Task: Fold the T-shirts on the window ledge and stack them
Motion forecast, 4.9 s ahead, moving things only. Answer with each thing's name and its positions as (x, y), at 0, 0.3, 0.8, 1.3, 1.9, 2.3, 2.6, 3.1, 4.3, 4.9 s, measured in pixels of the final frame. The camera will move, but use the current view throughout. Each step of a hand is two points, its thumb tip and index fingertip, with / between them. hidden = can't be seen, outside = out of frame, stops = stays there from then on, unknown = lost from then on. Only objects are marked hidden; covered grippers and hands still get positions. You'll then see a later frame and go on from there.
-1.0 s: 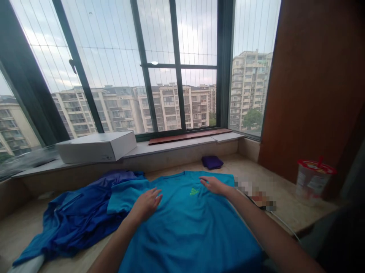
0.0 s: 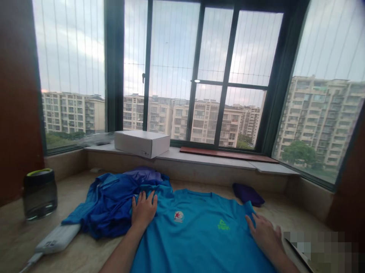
turquoise T-shirt with green logo: (197, 239) (193, 254) (188, 254) (200, 253) (194, 257) (201, 261) (201, 257) (200, 264) (213, 246) (211, 237)
left hand: (154, 196)/(153, 190) (156, 195)/(153, 190) (146, 196)/(142, 193) (146, 193)/(145, 192) (181, 197)/(185, 192) (185, 225)/(186, 216) (180, 215)/(180, 204) (187, 222)/(185, 208) (186, 198)/(187, 193) (185, 183)/(184, 177)

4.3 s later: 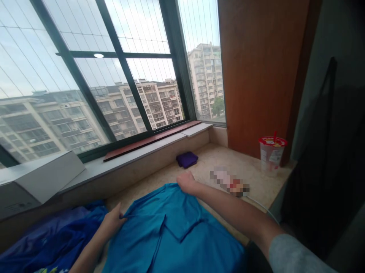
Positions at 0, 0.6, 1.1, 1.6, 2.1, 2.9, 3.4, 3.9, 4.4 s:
turquoise T-shirt with green logo: (168, 235) (156, 238) (164, 263) (157, 262) (153, 266) outside outside outside outside
left hand: (127, 218)/(129, 208) (107, 211)/(106, 203) (115, 236)/(121, 222) (98, 223)/(103, 218) outside outside unknown
right hand: (180, 185)/(179, 186) (173, 169)/(165, 165) (179, 198)/(175, 195) (176, 177)/(174, 177) (204, 226)/(198, 233) (162, 257)/(148, 254) unknown

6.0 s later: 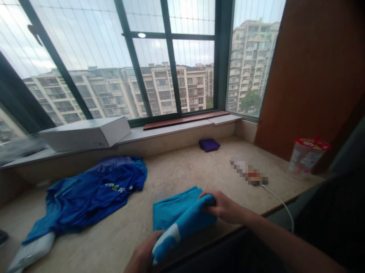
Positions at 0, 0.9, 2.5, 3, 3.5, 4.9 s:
turquoise T-shirt with green logo: (181, 218) (180, 197) (202, 145) (210, 144) stops
royal blue Yantai Marathon T-shirt: (91, 197) (91, 197) (91, 197) (91, 197) (80, 202) (207, 197)
left hand: (164, 242)/(168, 232) (178, 203)/(180, 192) (171, 177)/(179, 181) (182, 186)/(185, 186) (170, 188)/(165, 171) (201, 195)/(201, 194)
right hand: (201, 212)/(197, 207) (190, 202)/(180, 195) (201, 138)/(204, 135) unknown

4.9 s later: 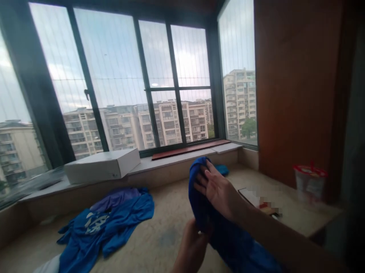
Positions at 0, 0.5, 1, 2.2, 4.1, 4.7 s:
royal blue Yantai Marathon T-shirt: (220, 224) (158, 208) (192, 213) (196, 250) (193, 244) (195, 253)
right hand: (205, 169)/(202, 156) (208, 233)/(196, 215) (200, 194)/(201, 185) (236, 257)/(237, 261) (220, 184)/(220, 184) (202, 209)/(199, 202)

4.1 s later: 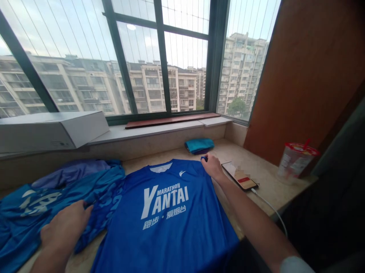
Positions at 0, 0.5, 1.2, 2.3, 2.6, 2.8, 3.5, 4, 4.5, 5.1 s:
royal blue Yantai Marathon T-shirt: (167, 220) (168, 227) (169, 229) (170, 224) (169, 219) (170, 223) (165, 231) (167, 229) (162, 219) (162, 242)
right hand: (203, 159)/(202, 159) (180, 186)/(177, 177) (175, 186)/(175, 175) (177, 182)/(177, 175) (188, 167)/(186, 162) (190, 167)/(188, 166) (200, 171)/(197, 172) (192, 179)/(187, 173) (192, 147)/(189, 146) (218, 213)/(210, 217)

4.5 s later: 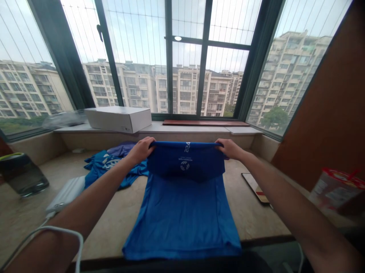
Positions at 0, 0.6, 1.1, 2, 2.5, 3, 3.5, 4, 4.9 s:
royal blue Yantai Marathon T-shirt: (184, 196) (183, 209) (181, 216) (190, 223) (200, 219) (207, 223) (202, 215) (207, 224) (205, 207)
left hand: (155, 146)/(157, 146) (135, 221)/(148, 219) (130, 255)/(152, 242) (163, 268)/(181, 254) unknown
right hand: (216, 148)/(214, 147) (230, 207)/(223, 207) (217, 220)/(208, 216) outside/(187, 254) (208, 256)/(205, 238) (229, 241)/(226, 242) (218, 214)/(212, 199) (242, 240)/(228, 231) (213, 202)/(209, 190)

